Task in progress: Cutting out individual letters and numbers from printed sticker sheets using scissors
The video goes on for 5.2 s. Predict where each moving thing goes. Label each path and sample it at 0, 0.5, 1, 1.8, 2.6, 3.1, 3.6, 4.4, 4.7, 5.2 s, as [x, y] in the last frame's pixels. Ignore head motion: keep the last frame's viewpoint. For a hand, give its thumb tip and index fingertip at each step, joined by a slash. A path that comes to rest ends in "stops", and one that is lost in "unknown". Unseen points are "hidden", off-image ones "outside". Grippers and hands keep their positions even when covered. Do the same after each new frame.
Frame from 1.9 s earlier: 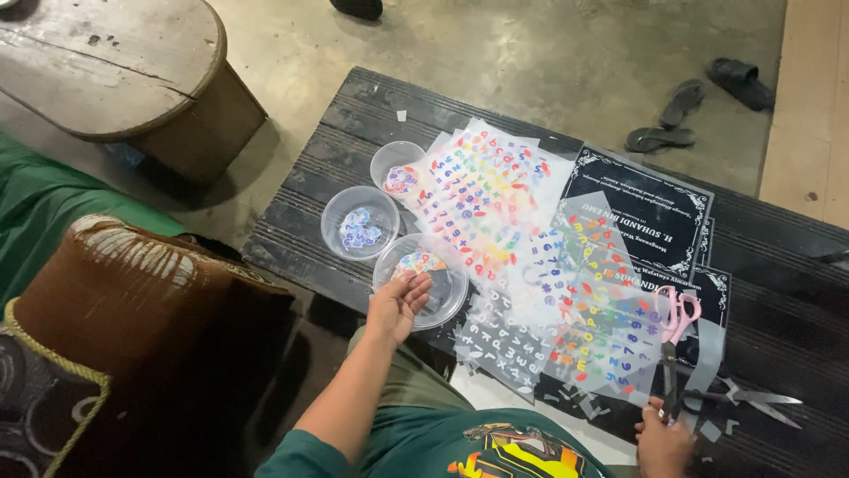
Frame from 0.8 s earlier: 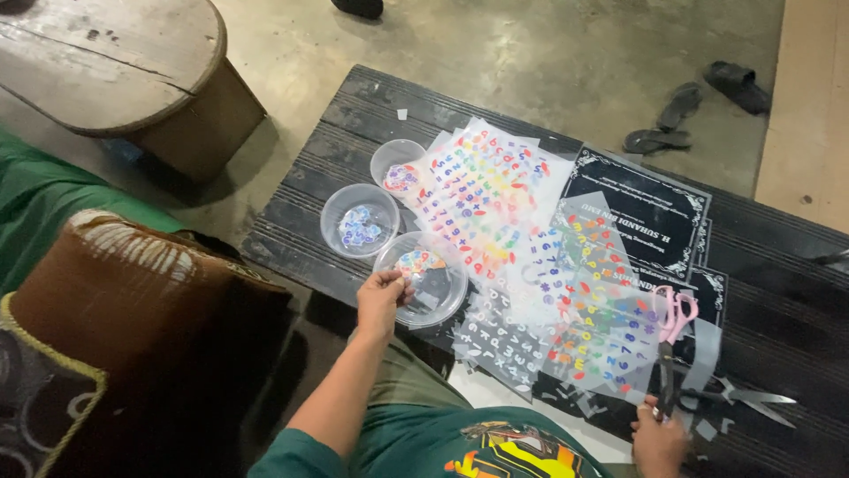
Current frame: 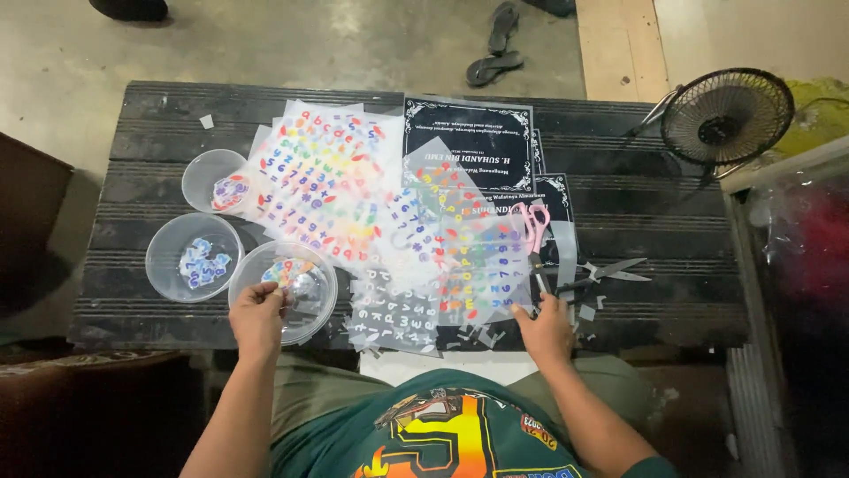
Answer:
small thread snips: [545, 296] [562, 306] [591, 315] [585, 308] [502, 320] [497, 303] [508, 281] [534, 297] [529, 299] [507, 314]
rainbow alphabet sticker sheet: [483, 271] [506, 265] [529, 269] [533, 258] [541, 262] stops
rainbow alphabet sticker sheet with white back: [394, 309] [394, 309] [394, 309] [394, 309] [400, 293] [392, 267] [430, 310] [476, 251] [472, 254] [453, 285]
left hand: [283, 291]/[278, 288] [282, 294]/[278, 290] [283, 294]/[280, 291] [340, 294]/[330, 273] [400, 326]/[404, 319] [385, 273]/[388, 258] [404, 297]/[420, 279] [425, 286]/[420, 279] [421, 297]/[420, 284] [406, 310]/[402, 296]
right hand: [515, 304]/[543, 296] [549, 306]/[556, 304] [568, 316]/[573, 309] [572, 306]/[579, 297] [493, 309]/[487, 301] [482, 302]/[471, 288] [499, 278]/[503, 248] [511, 290]/[516, 286] [504, 296]/[510, 290] [494, 313]/[496, 307]

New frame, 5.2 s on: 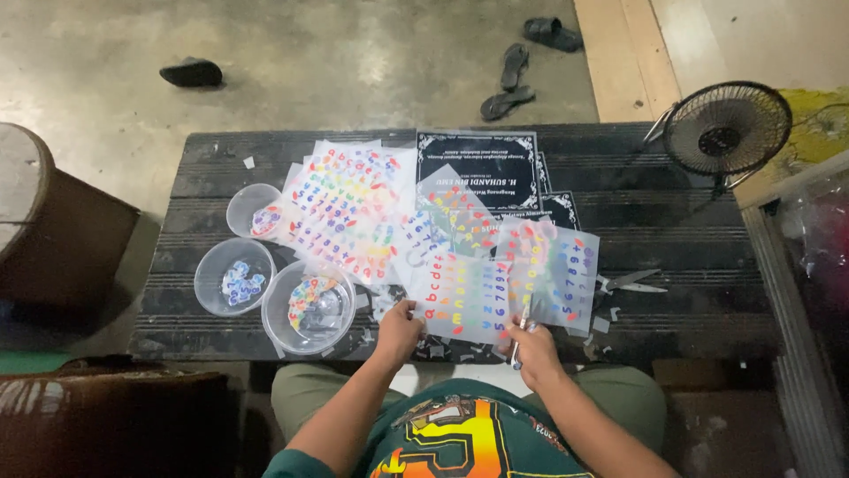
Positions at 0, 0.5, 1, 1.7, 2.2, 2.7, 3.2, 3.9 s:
small thread snips: [521, 327] [519, 342] [521, 342] [523, 341] [524, 342] [522, 342] [524, 345] [529, 347]
rainbow alphabet sticker sheet with white back: [467, 299] [464, 312] [462, 312] [463, 313] [467, 317] [465, 314] [468, 317] [472, 320]
left hand: [421, 322]/[419, 309] [422, 347]/[421, 332] [422, 347]/[419, 332] [409, 338]/[409, 318] [310, 319]/[315, 311] [317, 304]/[314, 310] [284, 261]/[287, 263] [259, 229]/[261, 222]
right hand: [508, 325]/[511, 320] [505, 341]/[503, 337] [505, 342]/[503, 338] [505, 349]/[507, 338] [506, 351]/[509, 340] [505, 348]/[505, 340] [508, 349]/[511, 343] [510, 350]/[518, 345]

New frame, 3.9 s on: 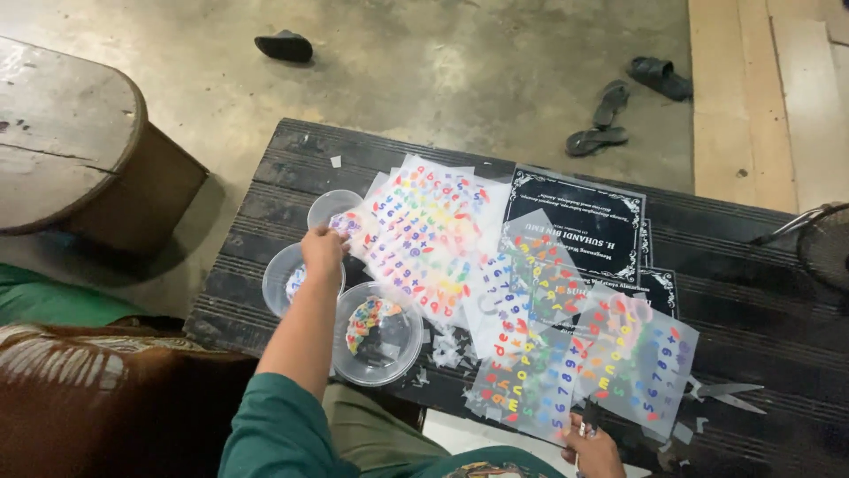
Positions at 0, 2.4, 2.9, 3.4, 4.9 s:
small thread snips: [588, 428] [614, 441] [619, 438] [622, 438] [682, 463]
rainbow alphabet sticker sheet with white back: [529, 380] [548, 384] [552, 386] [554, 386] [590, 370]
right hand: [567, 426]/[574, 420] [592, 441]/[588, 425] [596, 439]/[593, 425] [598, 437]/[599, 423] [680, 462]/[652, 429]

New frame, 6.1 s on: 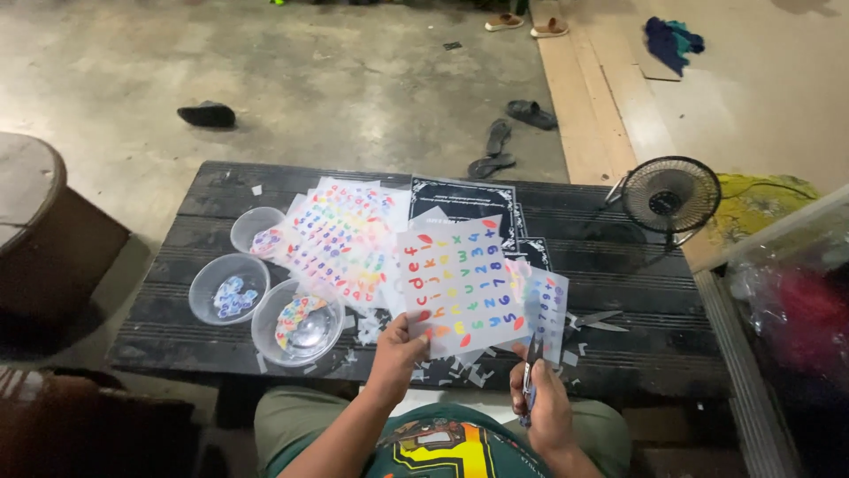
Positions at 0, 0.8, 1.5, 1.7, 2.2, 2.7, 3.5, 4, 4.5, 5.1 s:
small thread snips: [531, 368] [480, 370] [481, 368] [479, 361] [468, 353] stops
rainbow alphabet sticker sheet with white back: [463, 287] [470, 269] [483, 270] [489, 266] [487, 266] [482, 264] [488, 265] stops
left hand: [427, 337]/[430, 316] [440, 314]/[443, 304] [451, 316]/[451, 305] [452, 319]/[448, 314] stops
right hand: [541, 362]/[514, 348] [482, 363]/[460, 363] [482, 359]/[460, 363] [480, 353]/[460, 360] [473, 358]/[455, 348] [476, 353]/[468, 374] [475, 354]/[476, 379] [477, 355]/[469, 369] [475, 356]/[472, 377] [478, 354]/[474, 375]

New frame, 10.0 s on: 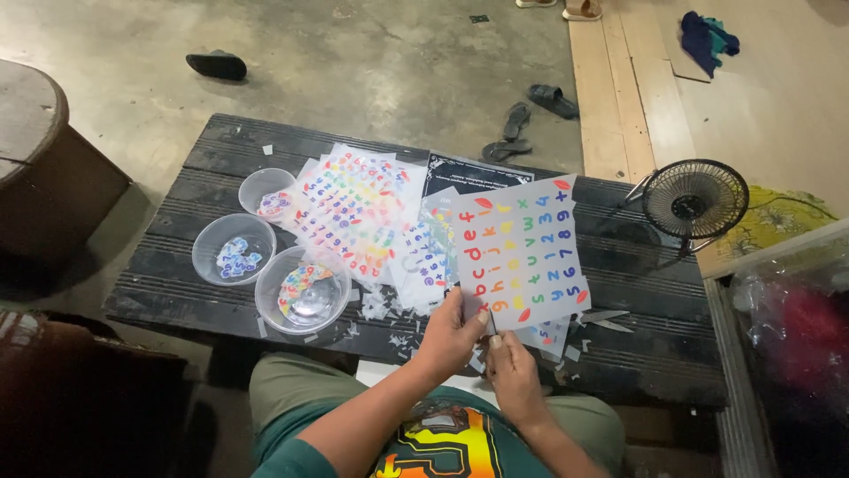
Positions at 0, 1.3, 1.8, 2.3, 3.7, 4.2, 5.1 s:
rainbow alphabet sticker sheet with white back: [523, 255] [495, 286] [494, 290] [498, 293] [496, 292] [503, 299] [515, 302]

